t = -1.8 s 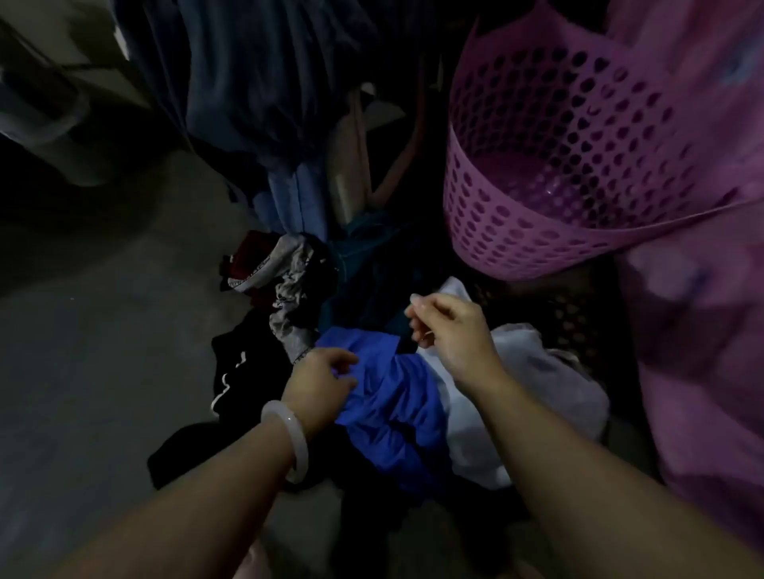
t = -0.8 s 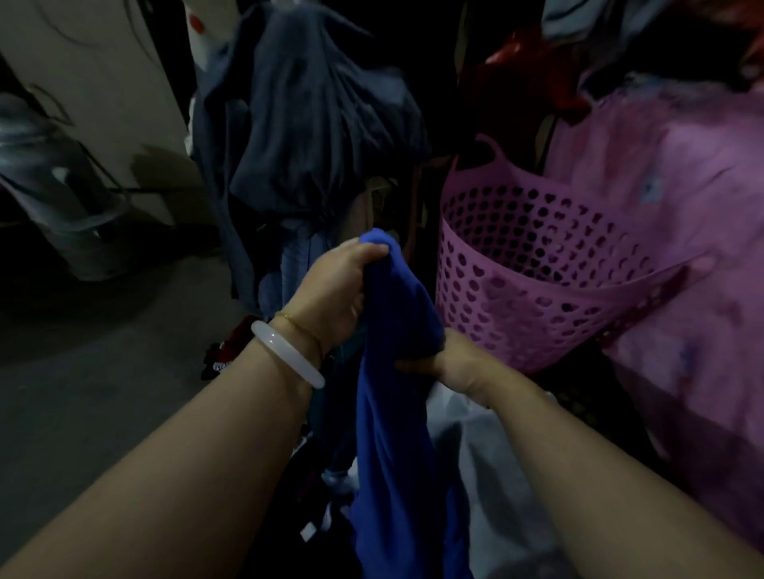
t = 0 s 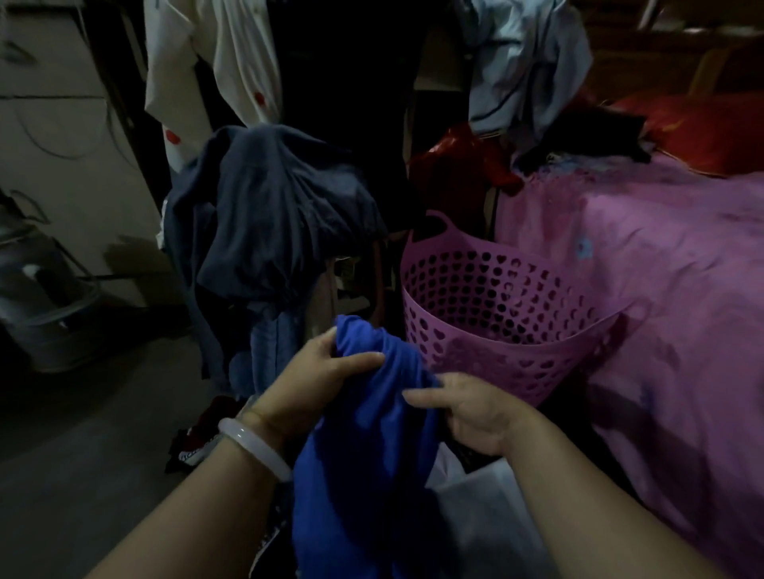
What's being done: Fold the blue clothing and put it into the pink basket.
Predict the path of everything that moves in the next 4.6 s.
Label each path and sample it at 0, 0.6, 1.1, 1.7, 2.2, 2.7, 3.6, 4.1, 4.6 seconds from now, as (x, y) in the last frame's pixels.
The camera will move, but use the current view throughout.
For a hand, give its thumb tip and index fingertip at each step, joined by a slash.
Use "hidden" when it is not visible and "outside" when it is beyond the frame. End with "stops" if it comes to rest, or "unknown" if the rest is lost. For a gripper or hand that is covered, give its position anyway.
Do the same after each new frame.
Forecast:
blue shirt: (364, 442) (380, 428) (398, 476) (395, 437) (423, 452) (413, 432) (421, 389) (419, 394) (397, 362)
left hand: (383, 361)/(381, 343) (297, 314)/(305, 302) (405, 377)/(405, 346) (317, 341)/(321, 363) (405, 376)/(422, 360) (390, 379)/(393, 349) (356, 393)/(361, 379) (413, 437)/(379, 368) (372, 369)/(378, 360)
right hand: (399, 392)/(386, 386) (454, 352)/(441, 359) (397, 384)/(384, 347) (467, 324)/(483, 333) (400, 342)/(398, 319) (434, 323)/(456, 301) (460, 292)/(466, 285) (457, 308)/(445, 317) (431, 315)/(409, 315)

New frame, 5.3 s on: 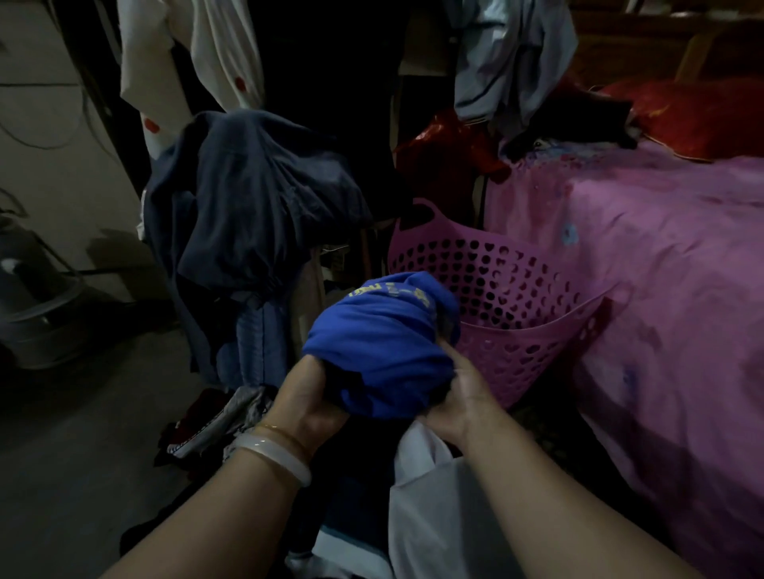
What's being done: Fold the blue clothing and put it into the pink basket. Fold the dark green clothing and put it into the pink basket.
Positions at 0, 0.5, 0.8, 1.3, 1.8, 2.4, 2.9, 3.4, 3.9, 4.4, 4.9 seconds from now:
blue shirt: (382, 344) (438, 275) (493, 237) (447, 373) (447, 373) (447, 373) (447, 373) (447, 373) (447, 373) (447, 373) hidden
dark green garment with white trim: (356, 501) (356, 501) (356, 501) (356, 501) (330, 470) (337, 465) (346, 449) (352, 465) (358, 491) (357, 475) (391, 472)
left hand: (348, 346)/(371, 339) (401, 284)/(413, 286) (470, 236)/(437, 237) (301, 375)/(313, 360) (298, 461)/(304, 445) (346, 494)/(343, 455) (281, 349)/(290, 343) (362, 406)/(370, 422) (360, 422)/(373, 398) (427, 497)/(443, 454) (374, 409)/(367, 398)
right hand: (427, 337)/(394, 341) (474, 260)/(453, 267) (528, 226)/(513, 245) (394, 356)/(392, 346) (344, 560)/(359, 497) (371, 399)/(364, 406) (402, 382)/(408, 400) (417, 339)/(406, 332) (419, 414)/(405, 410) (413, 430)/(417, 415) (420, 370)/(410, 369)

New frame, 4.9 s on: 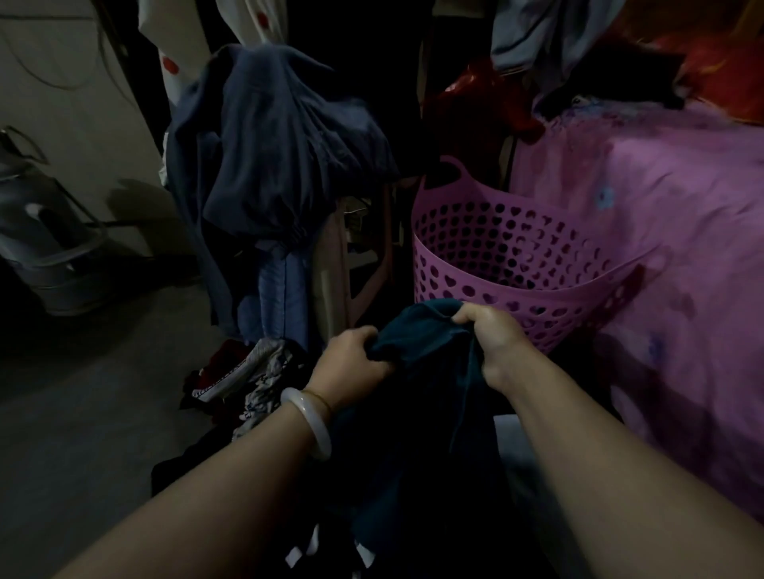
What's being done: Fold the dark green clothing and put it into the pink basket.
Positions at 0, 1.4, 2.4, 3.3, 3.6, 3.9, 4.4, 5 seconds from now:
dark green garment with white trim: (418, 418) (413, 416) (406, 411) (405, 407) (414, 353) (432, 332) (449, 350) (399, 392)
left hand: (398, 361)/(392, 350) (384, 381)/(398, 352) (352, 359)/(361, 334) (413, 338)/(446, 313) (376, 304)/(385, 243) (428, 324)/(440, 278) (450, 321)/(446, 332) (406, 291)/(396, 278)
right hand: (447, 325)/(437, 324) (446, 305)/(421, 295) (471, 294)/(454, 276) (397, 279)/(400, 286) (434, 225)/(414, 214) (483, 179)/(446, 171) (481, 209)/(464, 202) (416, 320)/(422, 312)

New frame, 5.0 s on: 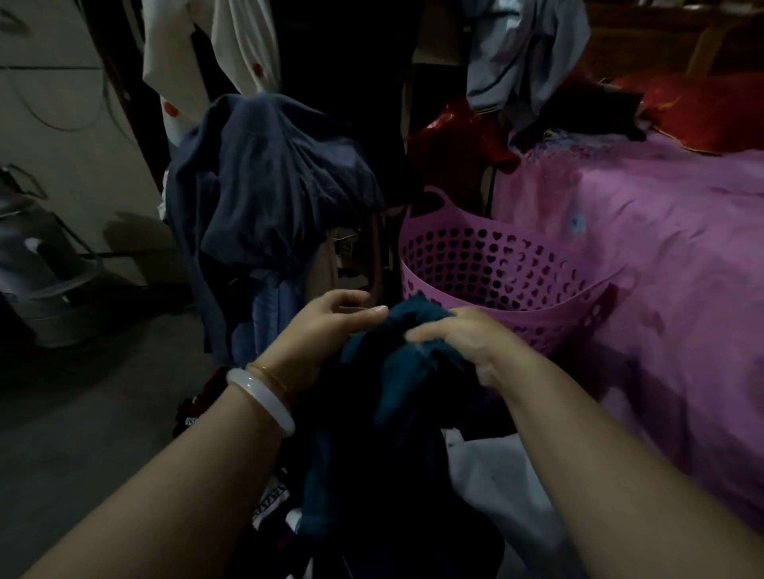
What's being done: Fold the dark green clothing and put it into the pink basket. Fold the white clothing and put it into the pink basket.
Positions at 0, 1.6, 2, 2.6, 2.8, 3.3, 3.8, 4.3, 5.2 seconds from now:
dark green garment with white trim: (388, 412) hidden (395, 303) (497, 173) (499, 211) (478, 316) stops
white and black jacket: (507, 489) (507, 489) (507, 489) (507, 489) (507, 489) (507, 489) (451, 513) (437, 440) (351, 425)

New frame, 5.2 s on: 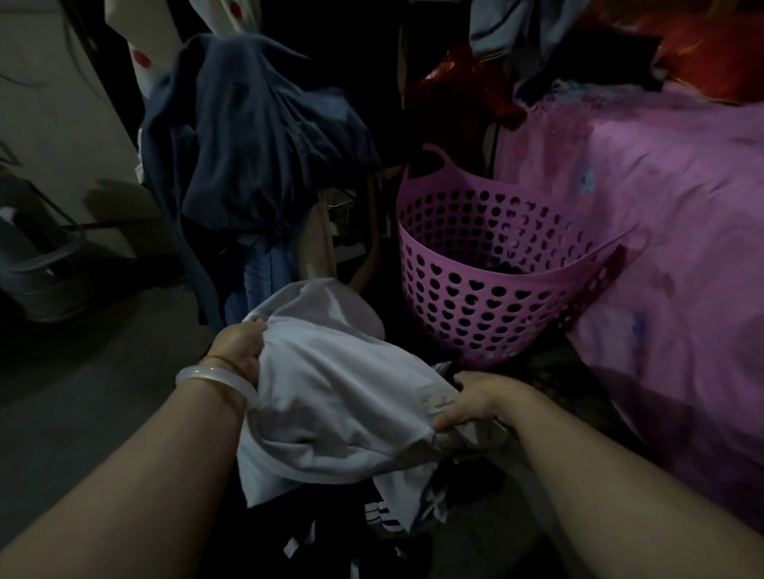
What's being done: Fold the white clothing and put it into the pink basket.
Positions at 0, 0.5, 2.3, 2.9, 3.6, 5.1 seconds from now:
white and black jacket: (346, 394) (345, 403) (372, 366) (383, 386) (377, 382) (435, 365)
left hand: (269, 325)/(275, 320) (398, 382)/(391, 314) (288, 220)/(341, 251) (337, 297)/(346, 303) (339, 322)/(348, 281) (440, 321)/(443, 308)
right hand: (432, 429)/(449, 388) (411, 313)/(402, 332) (403, 301)/(390, 315) (438, 286)/(431, 291) (420, 291)/(404, 282) (430, 246)/(414, 270)

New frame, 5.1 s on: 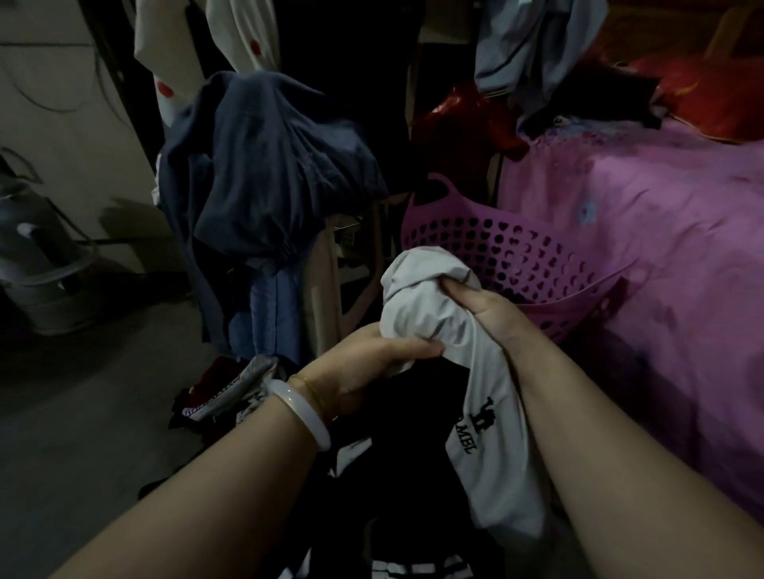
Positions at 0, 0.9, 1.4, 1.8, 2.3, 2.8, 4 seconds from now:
white and black jacket: (436, 394) (398, 348) (414, 358) (393, 392) (384, 393) (382, 364) (397, 391)
left hand: (440, 351)/(444, 337) (379, 243)/(393, 246) (398, 333)/(408, 322) (391, 300)/(398, 299) (381, 255)/(399, 268) (351, 298)/(382, 294) (369, 279)/(380, 284)
right hand: (432, 276)/(416, 298) (401, 302)/(378, 273) (434, 258)/(421, 268) (443, 271)/(461, 285) (377, 333)/(367, 289) (430, 282)/(444, 319) (479, 292)/(412, 308)

